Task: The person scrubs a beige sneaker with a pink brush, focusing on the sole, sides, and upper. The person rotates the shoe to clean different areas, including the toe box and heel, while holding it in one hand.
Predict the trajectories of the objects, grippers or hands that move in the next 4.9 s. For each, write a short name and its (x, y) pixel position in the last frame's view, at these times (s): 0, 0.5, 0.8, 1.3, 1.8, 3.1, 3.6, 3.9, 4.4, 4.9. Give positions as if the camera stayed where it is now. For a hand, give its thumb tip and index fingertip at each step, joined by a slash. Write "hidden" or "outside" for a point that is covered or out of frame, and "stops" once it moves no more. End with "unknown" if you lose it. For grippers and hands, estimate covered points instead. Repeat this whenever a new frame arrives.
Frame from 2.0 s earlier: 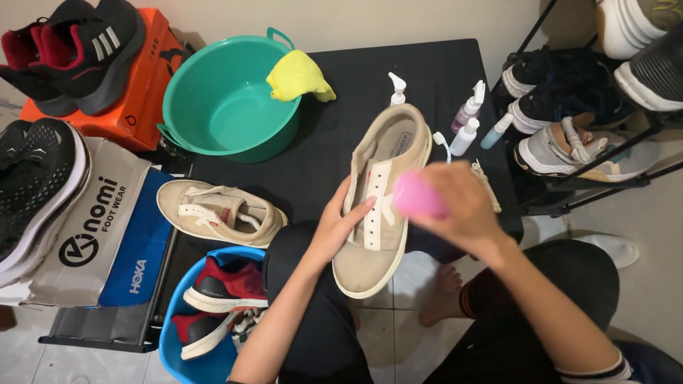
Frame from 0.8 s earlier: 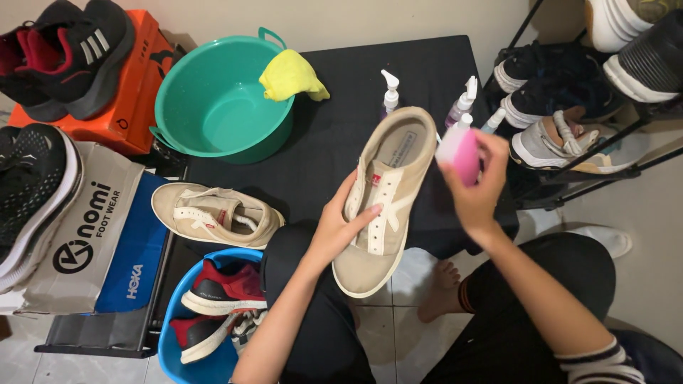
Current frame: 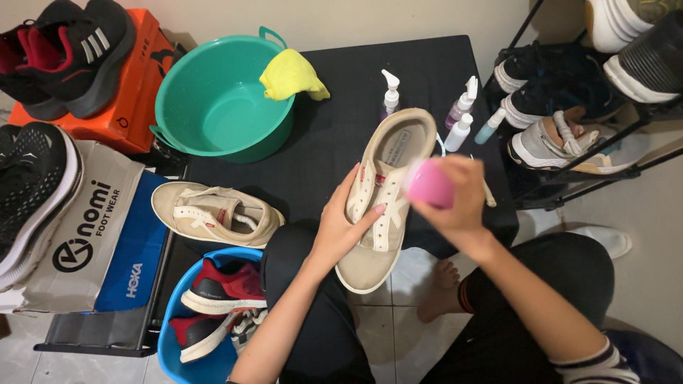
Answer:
beige sneaker: (383, 202) (382, 203) (380, 203) (380, 205) (376, 203) (390, 216) (385, 197) (377, 164) (355, 162) (332, 177)
pink scrub brush: (429, 183) (419, 194) (437, 186) (437, 192) (478, 145) (486, 174) (486, 171) (486, 170) (452, 199) (435, 226)
left hand: (387, 207)/(359, 163) (384, 208)/(359, 163) (383, 208)/(356, 162) (382, 210)/(356, 162) (376, 205)/(354, 165) (379, 201)/(379, 202) (331, 167)/(375, 180) (260, 189)/(327, 155) (322, 189)/(292, 171) (306, 181)/(288, 164)
right hand: (405, 197)/(438, 163) (407, 207)/(426, 179) (417, 198)/(448, 170) (414, 203)/(444, 173) (473, 135)/(491, 116) (528, 153)/(461, 162) (511, 135)/(464, 140) (515, 139)/(473, 135) (478, 181)/(454, 172) (461, 227)/(435, 180)

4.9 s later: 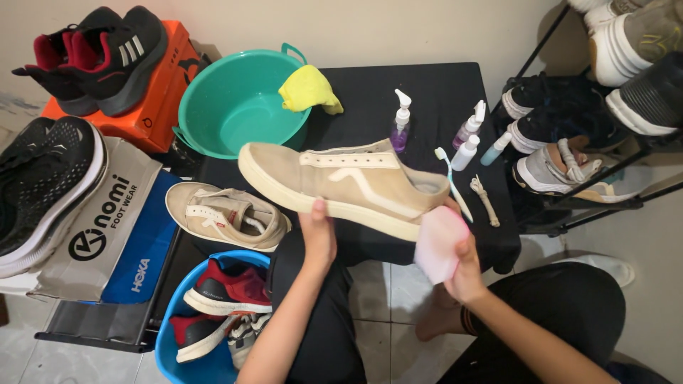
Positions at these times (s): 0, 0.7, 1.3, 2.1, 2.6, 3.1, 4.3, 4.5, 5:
beige sneaker: (344, 189) (344, 189) (334, 175) (320, 175) (318, 184) (306, 179) (309, 185) (309, 183) (323, 188)
pink scrub brush: (441, 243) (443, 242) (445, 220) (449, 211) (419, 222) (417, 220) (442, 196) (443, 204) (449, 191)
left hand: (319, 191)/(302, 174) (370, 215)/(347, 183) (351, 191)/(328, 170) (356, 200)/(307, 173) (355, 210)/(315, 186) (330, 198)/(298, 185) (347, 211)/(306, 191) (350, 207)/(311, 189) (376, 221)/(332, 193)
right hand: (467, 246)/(443, 199) (473, 234)/(446, 209) (472, 197)/(439, 187) (448, 214)/(447, 183) (406, 239)/(428, 205) (399, 239)/(421, 198) (426, 209)/(453, 170) (424, 216)/(457, 177) (427, 199)/(459, 169)

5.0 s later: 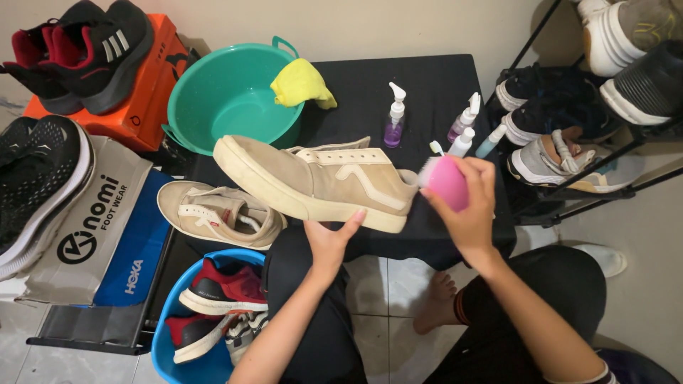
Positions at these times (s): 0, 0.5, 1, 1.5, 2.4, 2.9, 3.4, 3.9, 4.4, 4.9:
beige sneaker: (317, 182) (320, 185) (330, 187) (335, 186) (349, 181) (346, 173) (327, 170) (356, 177) (324, 169) (352, 176)
pink scrub brush: (443, 182) (442, 183) (435, 192) (415, 220) (424, 204) (415, 208) (419, 210) (426, 198) (415, 210) (431, 196)
left hand: (371, 214)/(326, 188) (376, 221)/(330, 191) (385, 223)/(337, 189) (389, 225)/(338, 187) (395, 228)/(330, 181) (390, 221)/(333, 179) (367, 205)/(314, 177) (394, 222)/(340, 180) (365, 204)/(310, 178) (390, 221)/(337, 182)
right hand: (421, 191)/(453, 160) (420, 192)/(451, 162) (412, 208)/(445, 175) (393, 234)/(422, 192) (397, 214)/(431, 176) (393, 223)/(416, 186) (404, 226)/(421, 191) (398, 209)/(434, 175) (402, 224)/(419, 191) (406, 210)/(441, 173)

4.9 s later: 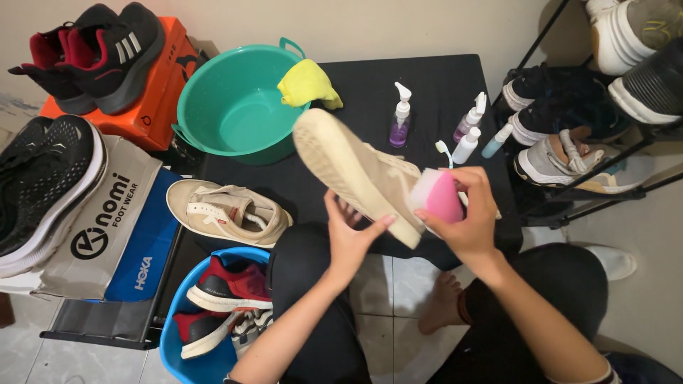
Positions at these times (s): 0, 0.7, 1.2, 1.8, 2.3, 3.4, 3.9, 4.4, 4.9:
beige sneaker: (357, 176) (324, 173) (354, 178) (323, 173) (364, 180) (360, 177) (374, 178) (364, 174) (358, 172)
pink scrub brush: (437, 196) (419, 216) (420, 204) (448, 187) (425, 192) (421, 204) (435, 195) (410, 209) (426, 215)
left hand: (396, 221)/(342, 182) (364, 209)/(310, 178) (393, 223)/(340, 183) (364, 204)/(304, 178) (406, 228)/(351, 185) (399, 228)/(343, 180) (398, 226)/(352, 181) (390, 219)/(345, 179) (385, 215)/(337, 175)
right hand: (412, 210)/(447, 174) (403, 229)/(424, 198) (397, 216)/(427, 182) (430, 191)/(457, 166) (400, 199)/(430, 162) (405, 218)/(425, 174) (415, 216)/(440, 167) (404, 223)/(408, 193) (421, 235)/(419, 197)

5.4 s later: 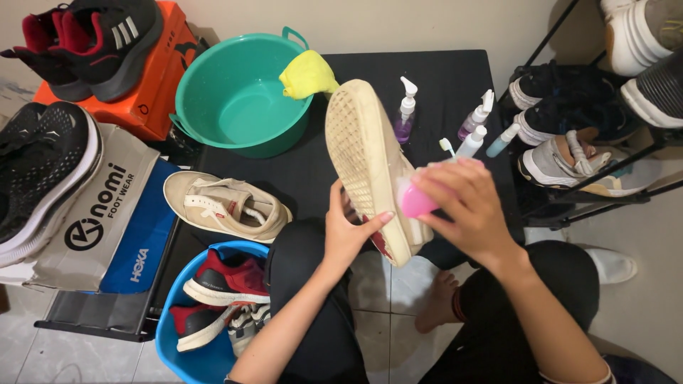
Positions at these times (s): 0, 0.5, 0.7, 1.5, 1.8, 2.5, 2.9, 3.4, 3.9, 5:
beige sneaker: (374, 171) (354, 165) (346, 163) (386, 178) (377, 176) (346, 160) (367, 172) (387, 185) (342, 163) (340, 163)
pink scrub brush: (418, 198) (416, 229) (422, 229) (436, 184) (419, 196) (419, 232) (457, 200) (436, 199) (409, 230) (412, 226)
left hand: (394, 217)/(351, 174) (375, 203)/(334, 170) (364, 196)/(325, 167) (398, 217)/(361, 176) (392, 211)/(355, 176) (353, 183)/(318, 164) (366, 191)/(340, 169) (394, 216)/(360, 178) (342, 183)/(320, 166) (336, 185)/(318, 161)
right hand: (410, 216)/(415, 182) (410, 243)/(398, 220) (413, 248)/(403, 230) (421, 206)/(437, 162) (406, 213)/(413, 179) (413, 246)/(405, 230) (440, 222)/(460, 174) (417, 216)/(431, 176) (405, 245)/(394, 220) (403, 247)/(398, 214)

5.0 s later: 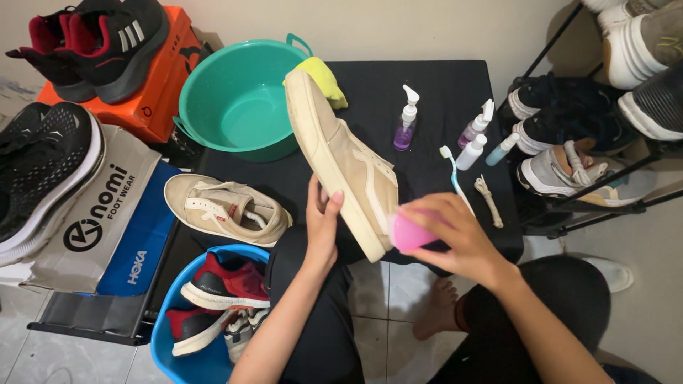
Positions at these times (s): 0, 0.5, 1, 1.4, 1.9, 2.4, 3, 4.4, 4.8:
beige sneaker: (343, 166) (361, 175) (358, 175) (357, 178) (366, 180) (345, 170) (373, 182) (355, 174) (353, 176)
pink scrub brush: (413, 229) (453, 203) (424, 228) (449, 242) (424, 192) (420, 245) (427, 195) (422, 234) (444, 218)
left hand: (338, 188)/(320, 164) (348, 194)/(332, 167) (347, 196)/(331, 169) (339, 193)/(329, 170) (355, 201)/(340, 170) (342, 191)/(316, 166) (370, 205)/(344, 175) (346, 196)/(331, 171) (336, 189)/(328, 168)
right hand: (404, 250)/(399, 216) (449, 218)/(448, 177) (416, 254)/(410, 215) (451, 271)/(430, 223) (405, 216)/(412, 166) (420, 269)/(403, 234) (413, 216)/(419, 169) (407, 261)/(404, 215) (444, 244)/(439, 199)

